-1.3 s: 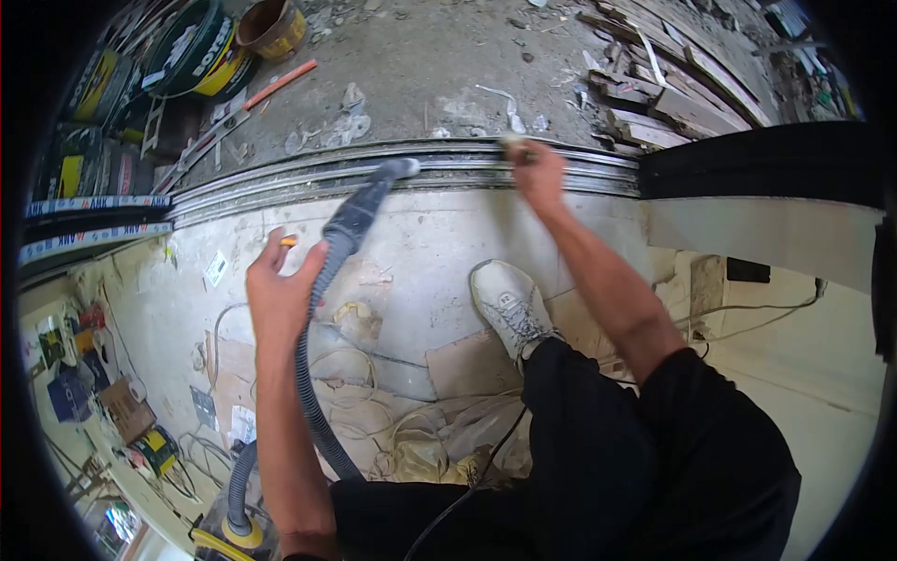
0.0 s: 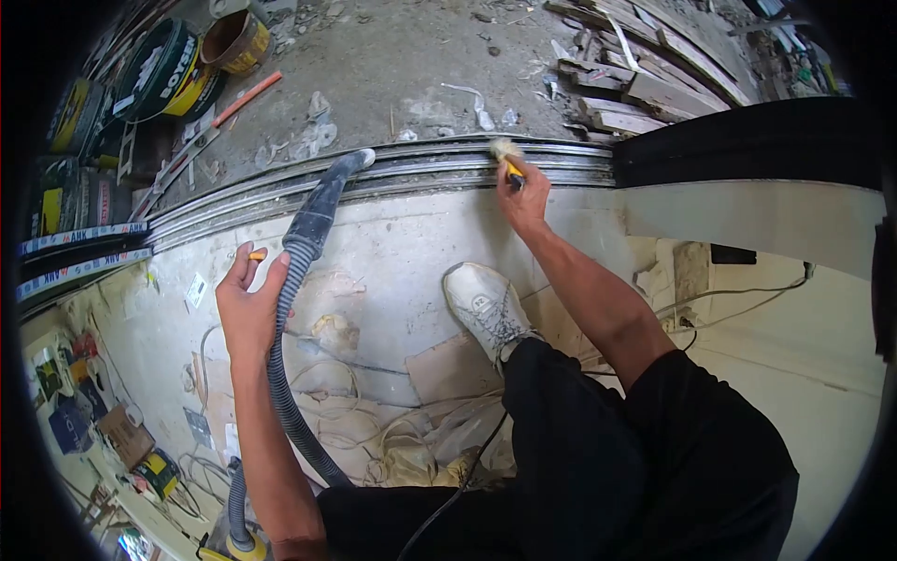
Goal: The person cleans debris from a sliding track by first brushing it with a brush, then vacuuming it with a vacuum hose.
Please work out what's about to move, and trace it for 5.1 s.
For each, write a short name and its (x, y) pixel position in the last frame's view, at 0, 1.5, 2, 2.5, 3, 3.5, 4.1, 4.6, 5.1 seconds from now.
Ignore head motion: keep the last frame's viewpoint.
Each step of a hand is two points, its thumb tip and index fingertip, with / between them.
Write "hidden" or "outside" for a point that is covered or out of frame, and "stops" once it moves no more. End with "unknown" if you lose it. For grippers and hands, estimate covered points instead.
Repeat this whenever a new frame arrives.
yellow-handled paintbrush: (510, 165) (429, 167) (472, 181) (456, 179) (349, 183) (373, 184) (345, 187) (366, 221) (470, 160)
grey ribbed vacuum hose with nozzle: (297, 262) (318, 256) (293, 290) (281, 293) (255, 293) (266, 295) (256, 300) (256, 305) (231, 310)
cigarette: (255, 255) (281, 235) (252, 279) (246, 278) (217, 287) (230, 284) (222, 291) (224, 295) (199, 306)
left hand: (284, 256)/(252, 246) (316, 238)/(275, 223) (280, 285)/(251, 269) (272, 280)/(242, 270) (242, 283)/(212, 282) (256, 287)/(232, 276) (239, 292)/(219, 281) (246, 300)/(228, 286) (214, 307)/(201, 294)
right hand: (502, 165)/(508, 158) (423, 171)/(426, 163) (465, 184)/(467, 177) (467, 162)/(464, 175) (352, 179)/(363, 182) (369, 184)/(383, 177) (350, 178)/(365, 178) (370, 214)/(373, 218) (462, 162)/(480, 160)

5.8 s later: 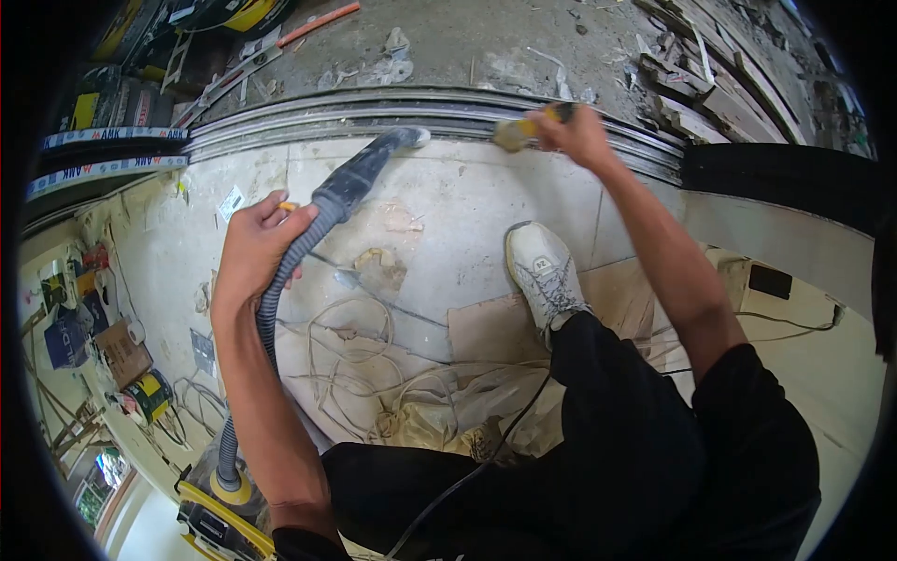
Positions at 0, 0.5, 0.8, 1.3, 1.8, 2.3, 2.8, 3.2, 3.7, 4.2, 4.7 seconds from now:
yellow-handled paintbrush: (531, 126) (534, 132) (411, 125) (534, 134) (374, 121) (510, 122) (442, 133) (423, 129) (381, 119) (418, 89) (491, 92)
grey ribbed vacuum hose with nozzle: (318, 224) (293, 225) (294, 220) (281, 227) (261, 229) (267, 229) (268, 234) (262, 234) (263, 241) (279, 197) (286, 197)
cigarette: (286, 206) (259, 215) (259, 210) (251, 214) (231, 221) (234, 224) (236, 225) (228, 227) (230, 232) (227, 184) (242, 182)
left hand: (315, 210)/(285, 200) (283, 212)/(260, 209) (283, 205)/(268, 202) (275, 207)/(260, 210) (253, 209)/(239, 212) (258, 218)/(239, 219) (266, 216)/(244, 217) (248, 213)/(243, 221) (255, 211)/(235, 224) (275, 169)/(231, 180) (285, 168)/(243, 177)
right hand: (529, 117)/(536, 126) (522, 130)/(526, 130) (410, 129)/(418, 124) (551, 120)/(546, 127) (379, 119)/(378, 112) (527, 129)/(517, 129) (470, 140)/(459, 130) (461, 142)/(452, 132) (403, 130)/(403, 129) (458, 110)/(439, 91) (520, 113)/(508, 100)

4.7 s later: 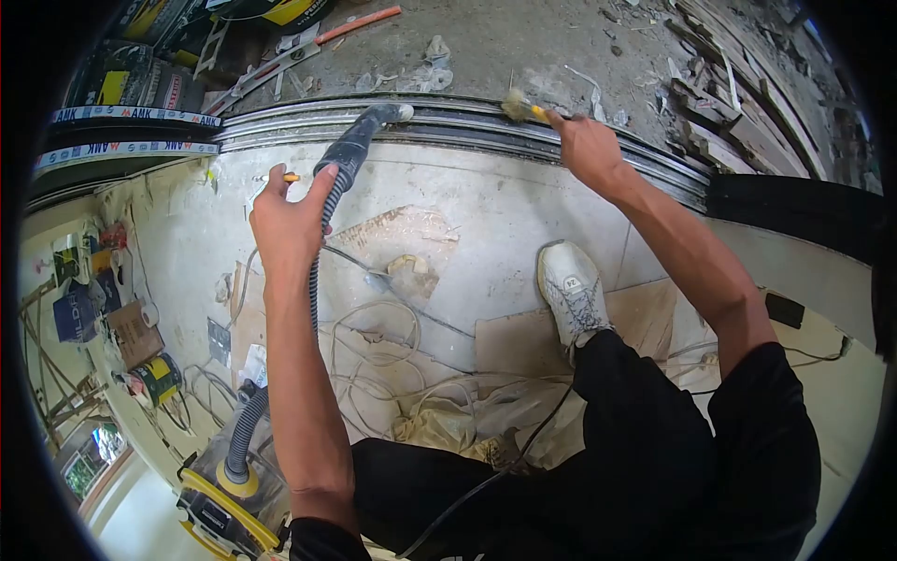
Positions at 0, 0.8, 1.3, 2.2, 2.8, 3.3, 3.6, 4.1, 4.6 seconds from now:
yellow-handled paintbrush: (535, 111) (599, 137) (518, 111) (602, 138) (500, 114) (603, 137) (615, 151) (530, 126) (654, 163)
grey ribbed vacuum hose with nozzle: (332, 196) (349, 189) (373, 171) (406, 174) (393, 177) (442, 192) (428, 190) (429, 185) (493, 196)
cigarette: (287, 177) (307, 169) (335, 139) (368, 136) (356, 139) (404, 141) (392, 145) (395, 142) (465, 144)
left hand: (335, 168)/(286, 172) (347, 158)/(298, 160) (382, 144)/(327, 134) (417, 146)/(360, 127) (409, 149)/(353, 128) (457, 163)/(403, 133) (446, 166)/(390, 136) (445, 161)/(393, 133) (510, 179)/(461, 139)
right hand: (563, 134)/(551, 119) (613, 157)/(608, 144) (542, 125)/(536, 119) (622, 158)/(626, 162) (521, 139)/(528, 136) (607, 154)/(620, 147) (634, 163)/(644, 163) (558, 133)/(564, 132) (658, 167)/(669, 164)

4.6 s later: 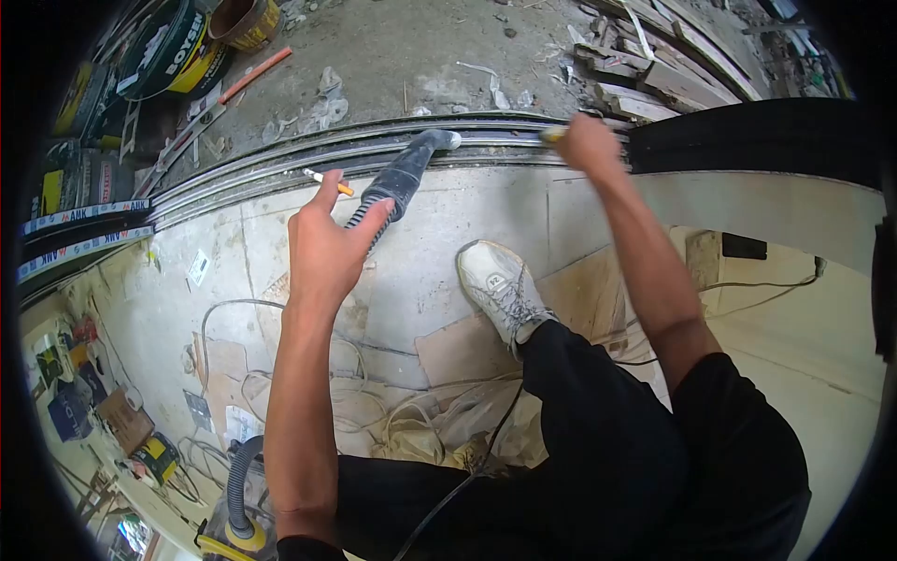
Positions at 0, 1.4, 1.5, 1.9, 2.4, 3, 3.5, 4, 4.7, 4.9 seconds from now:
yellow-handled paintbrush: (555, 136) (488, 185) (488, 185) (488, 185) (501, 199) (513, 164) (524, 130) (385, 131) (486, 133) (580, 140)
grey ribbed vacuum hose with nozzle: (371, 224) (293, 249) (295, 247) (298, 238) (320, 227) (336, 238) (291, 235) (306, 229) (294, 238) (299, 238)
cigarette: (332, 184) (255, 220) (256, 219) (262, 211) (284, 197) (301, 204) (255, 209) (273, 198) (262, 218) (264, 214)
left hand: (379, 205)/(331, 178) (289, 227)/(248, 209) (299, 227)/(259, 212) (299, 218)/(259, 200) (324, 205)/(284, 186) (345, 217)/(304, 191) (291, 216)/(252, 201) (314, 201)/(273, 188) (289, 216)/(251, 210) (301, 213)/(263, 206)
right hand: (557, 140)/(571, 133) (514, 130)/(535, 140) (517, 136)/(538, 140) (543, 86)/(539, 89) (533, 210)/(530, 198) (581, 150)/(584, 151) (531, 125)/(551, 112) (408, 124)/(415, 122) (513, 144)/(520, 143) (593, 134)/(602, 133)

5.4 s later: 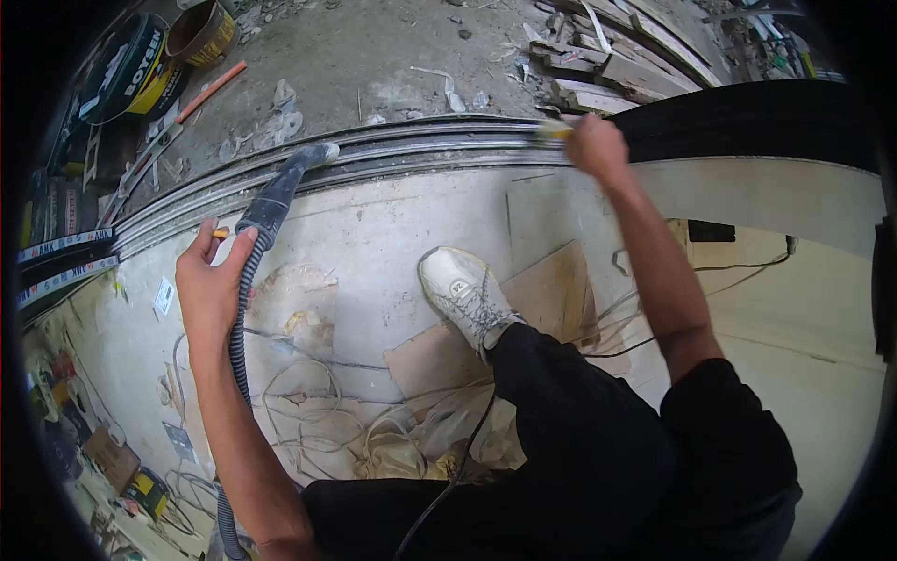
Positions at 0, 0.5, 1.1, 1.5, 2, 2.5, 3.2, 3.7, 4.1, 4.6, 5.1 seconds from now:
yellow-handled paintbrush: (558, 133) (507, 131) (531, 150) (592, 144) (488, 149) hidden hidden (371, 156) (452, 138) (459, 124) hidden
grey ribbed vacuum hose with nozzle: (252, 257) (254, 257) (255, 255) (250, 246) (246, 254) (253, 271) (258, 263) (237, 283) (221, 294) (224, 287) (223, 279)
cigarette: (219, 233) (219, 232) (220, 233) (214, 228) (212, 231) (221, 243) (224, 238) (206, 265) (191, 280) (194, 277) (194, 257)
left hand: (250, 230)/(215, 222) (252, 228)/(215, 221) (253, 229)/(217, 222) (246, 223)/(213, 217) (246, 226)/(211, 219) (257, 244)/(222, 230) (256, 240)/(222, 228) (234, 259)/(207, 255) (216, 271)/(190, 271) (213, 268)/(189, 268) (220, 251)/(193, 246)
right hand: (573, 139)/(580, 136) (500, 151)/(505, 153) (543, 156)/(548, 159) (607, 149)/(605, 153) (519, 150)/(514, 146) (419, 154)/(422, 153) (389, 162)/(393, 162) (387, 157)/(392, 153) (464, 127)/(475, 119) (481, 144)/(478, 137) (426, 148)/(428, 149)

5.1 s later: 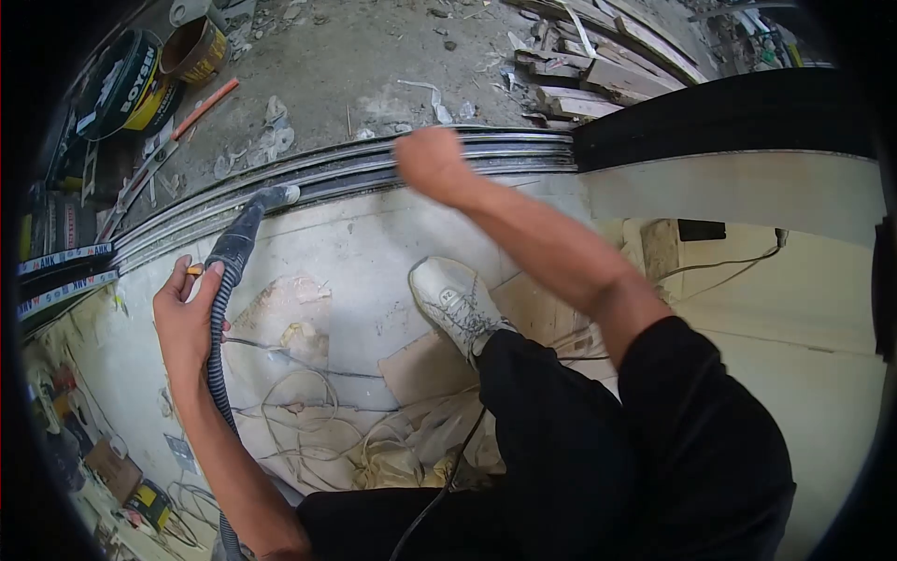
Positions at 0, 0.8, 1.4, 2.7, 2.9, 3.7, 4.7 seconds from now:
yellow-handled paintbrush: hidden hidden hidden (404, 187) (406, 217) stops
grey ribbed vacuum hose with nozzle: (220, 292) (215, 288) (223, 302) (220, 286) (234, 295) (299, 300) hidden
cigarette: (192, 271) (188, 270) (193, 283) (189, 268) (201, 269) (210, 230) hidden
left hand: (217, 265)/(192, 261) (212, 263)/(190, 261) (219, 278)/(192, 275) (215, 264)/(186, 259) (233, 269)/(197, 259) (230, 245)/(202, 218) unknown
right hand: (412, 161)/(414, 162) (437, 149)/(440, 151) (441, 127)/(444, 126) (429, 204)/(431, 195) (423, 239)/(435, 215) (292, 219)/(286, 252) unknown

